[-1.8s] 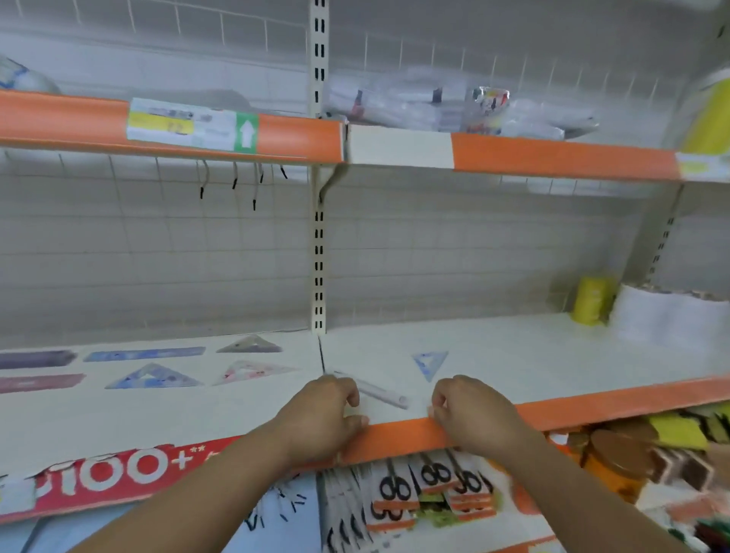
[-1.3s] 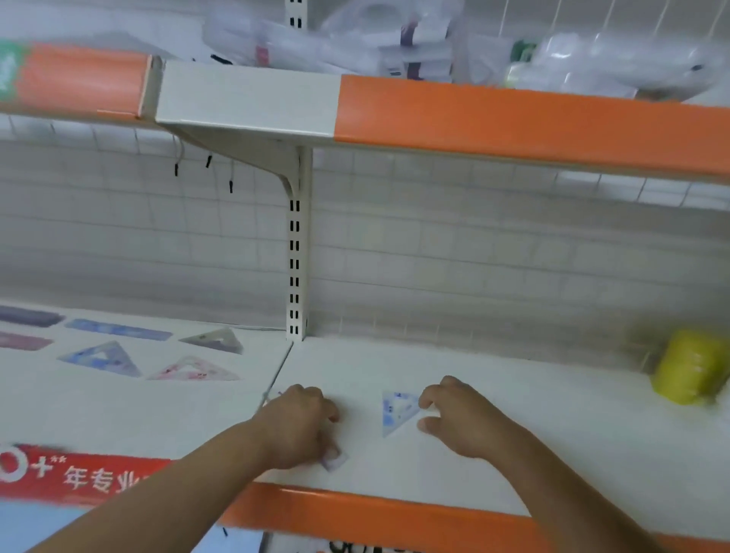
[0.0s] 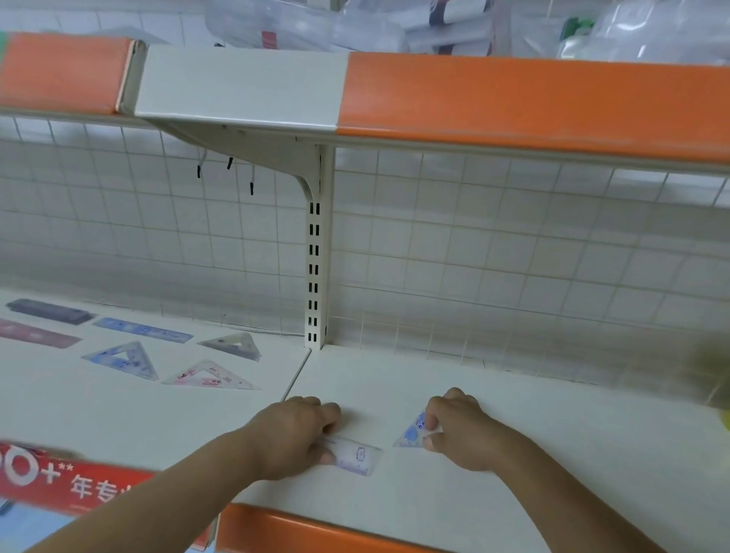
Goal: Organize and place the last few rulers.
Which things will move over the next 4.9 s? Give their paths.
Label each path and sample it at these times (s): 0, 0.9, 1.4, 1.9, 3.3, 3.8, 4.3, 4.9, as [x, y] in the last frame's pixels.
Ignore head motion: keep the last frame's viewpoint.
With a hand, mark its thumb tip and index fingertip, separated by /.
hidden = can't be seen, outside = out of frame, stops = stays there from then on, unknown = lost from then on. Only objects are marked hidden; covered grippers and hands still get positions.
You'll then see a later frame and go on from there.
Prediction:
clear straight ruler: [331, 449] [308, 417] [254, 418] [12, 406] outside outside outside outside
small blue patterned triangle ruler: [419, 433] [406, 420] [348, 422] [100, 414] outside outside outside outside
left hand: [336, 445]/[332, 420] [308, 418]/[327, 388] [252, 417]/[275, 385] [28, 408]/[76, 369] outside outside outside outside
right hand: [420, 432]/[424, 425] [420, 420]/[422, 411] [366, 422]/[369, 411] [149, 416]/[169, 394] outside outside outside [17, 343]/[6, 342]

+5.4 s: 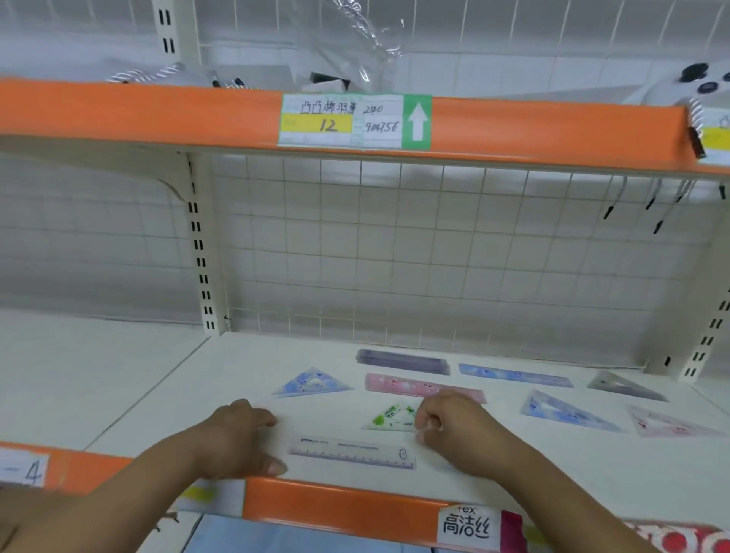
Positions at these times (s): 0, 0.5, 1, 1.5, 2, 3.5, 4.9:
clear straight ruler: [351, 452] [343, 450] [346, 438] [367, 406] [385, 377] [395, 357] [404, 359]
left hand: [289, 465]/[279, 409] [287, 464]/[273, 409] [289, 466]/[286, 412] [319, 472]/[322, 413] [324, 457]/[310, 423] [321, 459]/[301, 425] [387, 466]/[377, 412]
right hand: [415, 428]/[415, 427] [373, 452]/[373, 430] [384, 432]/[371, 442] [388, 402]/[390, 412] [402, 378]/[397, 367] [409, 363]/[409, 359] [486, 469]/[479, 446]

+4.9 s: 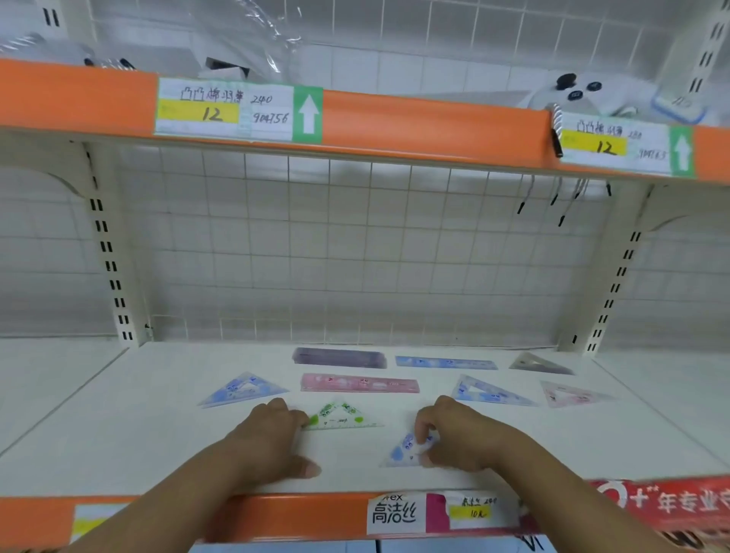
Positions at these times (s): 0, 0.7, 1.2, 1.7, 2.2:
small blue patterned triangle ruler: [413, 450] [411, 439] [304, 400] [224, 386] [227, 380]
left hand: [321, 465]/[313, 412] [316, 466]/[309, 413] [266, 469]/[254, 416] [197, 465]/[178, 426] [200, 456]/[178, 439]
right hand: [416, 455]/[410, 434] [415, 460]/[415, 431] [314, 417]/[320, 397] [235, 398]/[238, 389] [237, 388]/[243, 387]

